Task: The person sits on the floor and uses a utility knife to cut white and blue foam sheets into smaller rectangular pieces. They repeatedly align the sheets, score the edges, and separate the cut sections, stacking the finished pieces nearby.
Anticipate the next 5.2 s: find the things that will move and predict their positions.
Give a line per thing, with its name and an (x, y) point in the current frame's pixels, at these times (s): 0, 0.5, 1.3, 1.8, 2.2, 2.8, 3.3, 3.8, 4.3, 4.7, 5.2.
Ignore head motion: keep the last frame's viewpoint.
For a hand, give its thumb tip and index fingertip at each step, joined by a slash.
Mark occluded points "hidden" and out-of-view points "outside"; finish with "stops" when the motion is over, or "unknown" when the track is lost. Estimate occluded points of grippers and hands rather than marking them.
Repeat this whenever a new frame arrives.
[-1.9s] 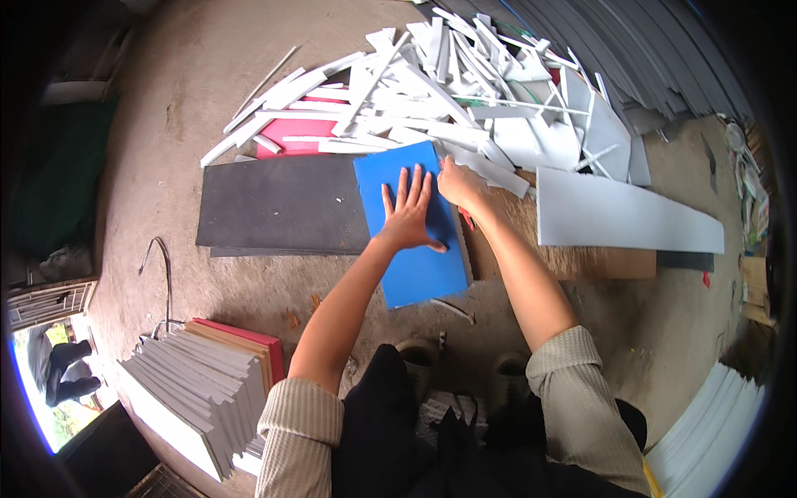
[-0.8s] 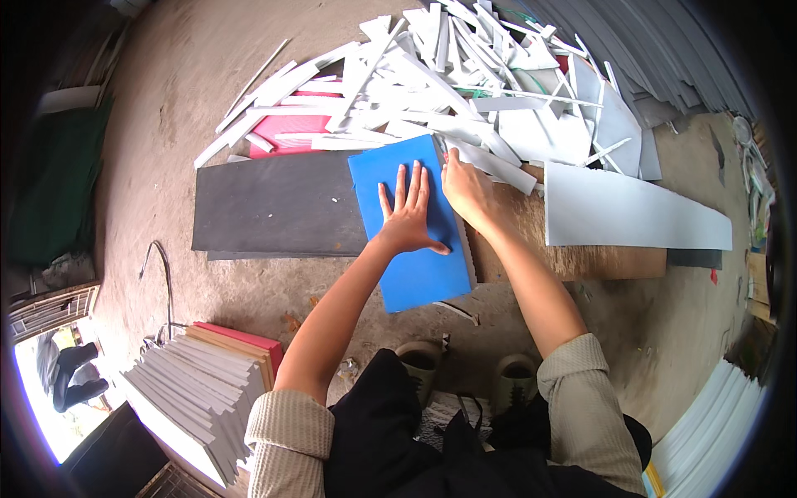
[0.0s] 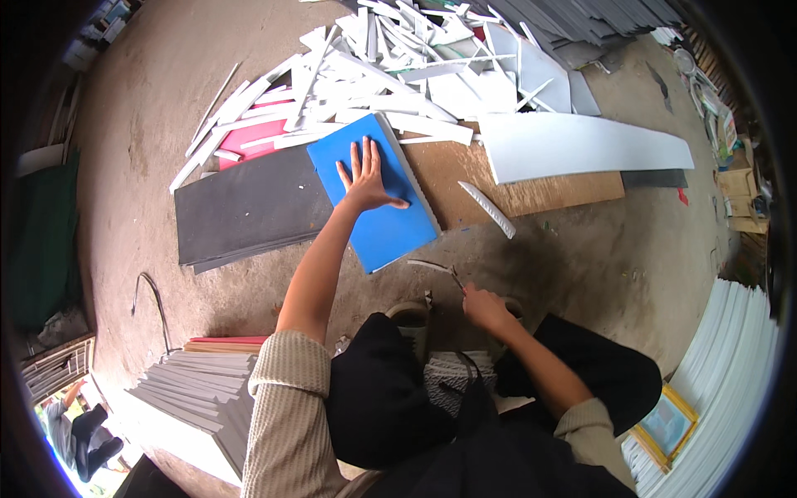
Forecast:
blue rectangular template board: (367, 196) (369, 196) (345, 183) (303, 207) stops
red utility knife: (464, 291) (464, 164) (474, 186) (474, 186) (461, 170) (503, 105) (502, 134) (519, 163) (517, 161) (503, 146) (494, 168)
white rectangular foam panel: hidden (407, 174) (388, 169) (391, 99) (392, 119) (391, 147) (412, 167) (417, 158) (417, 160) (413, 159) (414, 166)
right hand: (464, 292)/(469, 288) (465, 186)/(475, 163) (401, 159)/(403, 157) (452, 109)/(447, 107) (454, 184)/(468, 168) (477, 105)/(479, 106) (475, 134)/(475, 134) (496, 168)/(506, 147) (493, 171)/(505, 151) (481, 153)/(491, 140) (477, 168)/(486, 156)

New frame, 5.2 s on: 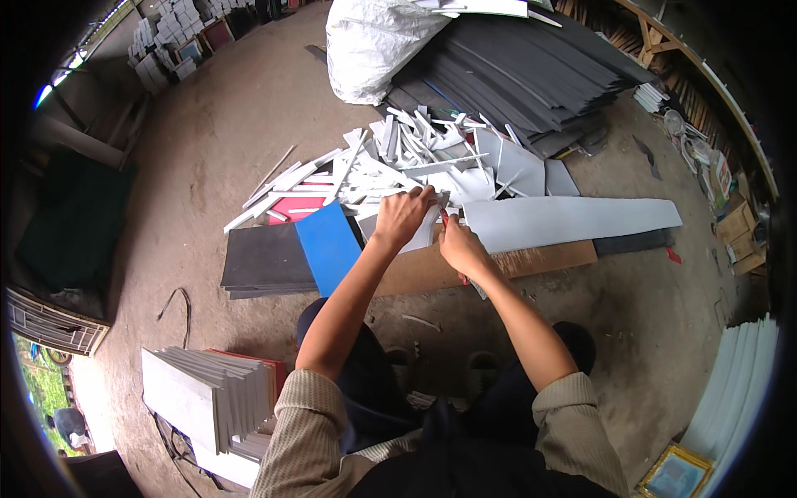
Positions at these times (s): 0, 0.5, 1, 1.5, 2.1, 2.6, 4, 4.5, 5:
red utility knife: (446, 224) (444, 219) (434, 248) (430, 262) (441, 285) (484, 231) (473, 246) stops
white rectangular foam panel: (401, 228) (401, 222) (396, 219) (391, 213) (392, 216) (380, 215) (397, 191) (411, 158) (260, 202)
long thin white foam offcut: hidden hidden hidden hidden hidden (474, 231) (486, 153) (478, 169) hidden
left hand: (430, 203)/(424, 196) (438, 193)/(431, 186) (439, 196)/(431, 189) (436, 194)/(427, 187) (434, 187)/(429, 175) (325, 178)/(318, 187) (317, 181)/(322, 181) (387, 201)/(377, 192) (276, 279)/(248, 256)
right hand: (444, 230)/(453, 224) (445, 230)/(453, 227) (434, 253)/(439, 251) (426, 272)/(433, 266) (439, 295)/(446, 291) (484, 240)/(493, 231) (508, 191)/(512, 192) (452, 179)/(445, 187) (324, 222)/(317, 202)

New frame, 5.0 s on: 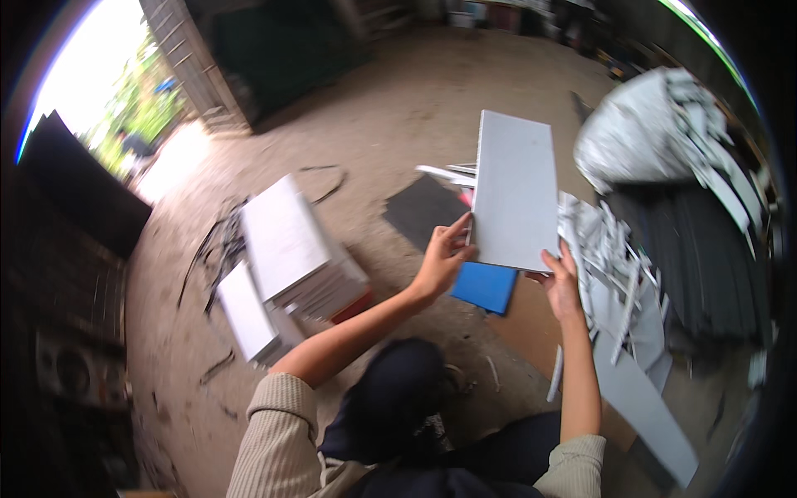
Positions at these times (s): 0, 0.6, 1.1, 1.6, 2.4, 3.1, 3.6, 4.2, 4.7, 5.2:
blue rectangular template board: (486, 284) (486, 284) (486, 284) (486, 284) (486, 284) (486, 284) (486, 284) (486, 263) (496, 266) (540, 332)
red utility knife: (588, 360) (588, 360) (588, 360) (588, 360) (606, 383) (614, 398) (626, 399) (599, 356) (610, 365) (610, 365)
white rectangular foam panel: (516, 190) (284, 231) stops
long white foam sheet: (643, 405) (643, 405) (643, 405) (643, 405) (643, 405) (643, 405) (618, 393) (576, 366) (583, 365) (594, 376)
long thin white foam offcut: hidden hidden hidden (636, 289) (620, 314) stops
short curved white foam scrap: (555, 373) (555, 373) (555, 373) (555, 373) (557, 384) (591, 333) hidden hidden hidden hidden
left hand: (471, 249)/(468, 213) (274, 286)/(265, 272) (285, 283)/(252, 272) (514, 290)/(519, 273) (549, 379)/(563, 371) (590, 347)/(589, 327) (558, 341)/(554, 325) (469, 287)/(451, 267) (451, 234)/(452, 239) (528, 285)/(514, 276)
right hand: (543, 250)/(545, 230) (326, 244)/(337, 226) (330, 244)/(345, 222) (618, 317)/(617, 312) (594, 394)/(594, 392) (606, 405)/(602, 407) (613, 410)/(619, 412) (585, 370)/(601, 363) (573, 370)/(588, 359) (586, 373)/(594, 367)

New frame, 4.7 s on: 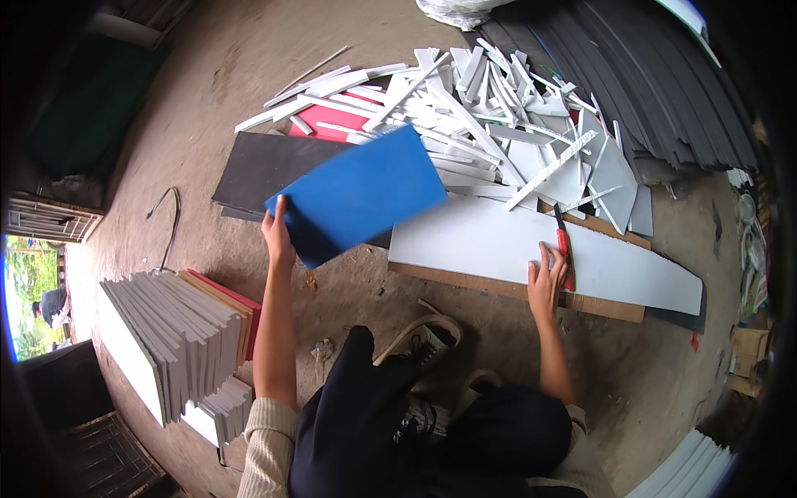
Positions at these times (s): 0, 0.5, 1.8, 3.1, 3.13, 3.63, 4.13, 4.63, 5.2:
blue rectangular template board: (359, 195) (464, 239) (463, 231) stops
long white foam sheet: (542, 249) (562, 259) (573, 259) stops
left hand: (280, 197)/(288, 199) (417, 190)/(394, 187) (403, 227)/(400, 197) (395, 239)/(394, 216) (396, 239)/(394, 216) (394, 264)/(399, 228) (392, 261)/(398, 230) (393, 261)/(394, 228) (503, 287)/(511, 223)
right hand: (532, 264)/(545, 243) (550, 261)/(556, 248) (527, 253)/(540, 237) (525, 253)/(540, 236) (525, 253)/(539, 237) (523, 252)/(536, 237) (521, 250)/(533, 233) stops

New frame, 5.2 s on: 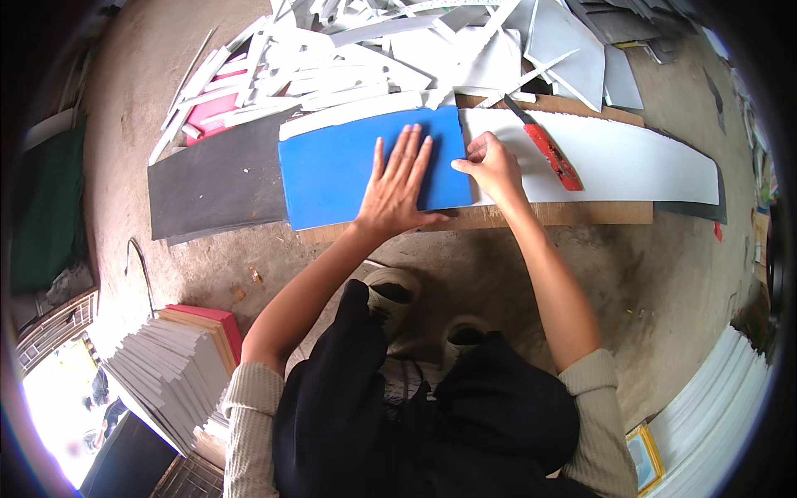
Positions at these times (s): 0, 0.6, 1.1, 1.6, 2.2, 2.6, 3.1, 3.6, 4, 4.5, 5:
blue rectangular template board: (374, 167) (377, 171) (356, 168) (357, 169) (355, 171) (354, 172) (356, 165) (358, 166) (354, 166) (358, 163) (362, 161)
red utility knife: (547, 149) (547, 149) (547, 149) (517, 131) (444, 136) (440, 125) (452, 178) (454, 225) (465, 161) (441, 122) (459, 218)
right hand: (455, 165)/(474, 151) (459, 171)/(475, 111) (435, 167)/(454, 113) (511, 147)/(521, 132) (446, 153)/(454, 141) (441, 138)/(449, 135) (449, 191)/(457, 185) (452, 240)/(458, 233) (461, 175)/(472, 166) (442, 143)/(447, 142) (457, 230)/(462, 228)

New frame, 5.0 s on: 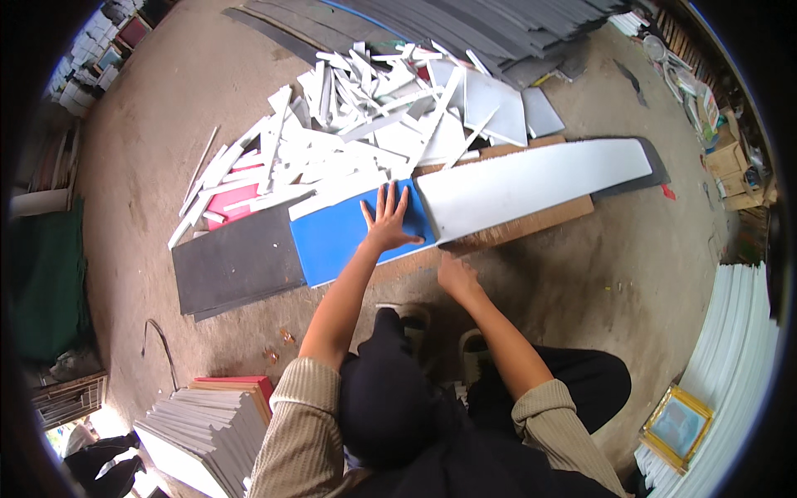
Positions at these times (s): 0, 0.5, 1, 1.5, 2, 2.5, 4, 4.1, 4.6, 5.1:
blue rectangular template board: (361, 232) (310, 220) (250, 210) stops
red utility knife: (443, 254) (450, 204) (453, 202) (473, 194) (463, 214) (457, 204) (440, 212) (437, 214) (444, 241) (481, 213)
long white foam sheet: (491, 194) (491, 194) (491, 194) (465, 206) (477, 218) (487, 198) (489, 200) (487, 198) (550, 171) (550, 171)
white foam panel with ragged edge: hidden hidden hidden hidden hidden hidden hidden hidden (351, 241) (316, 216)
left hand: (421, 242)/(403, 188) (368, 233)/(376, 204) (386, 202)/(379, 181) (412, 209)/(404, 189) (415, 227)/(404, 213) (425, 204)/(422, 193) (430, 211)/(427, 208) (429, 212)/(426, 209) (425, 212)/(423, 202) (332, 173)/(320, 153)
right hand: (444, 265)/(447, 264) (448, 205)/(454, 199) (451, 205)/(457, 199) (469, 198)/(475, 191) (461, 217)/(467, 212) (456, 206)/(463, 204) (440, 224)/(443, 225) (437, 227)/(441, 227) (445, 249)/(450, 248) (480, 221)/(487, 214)

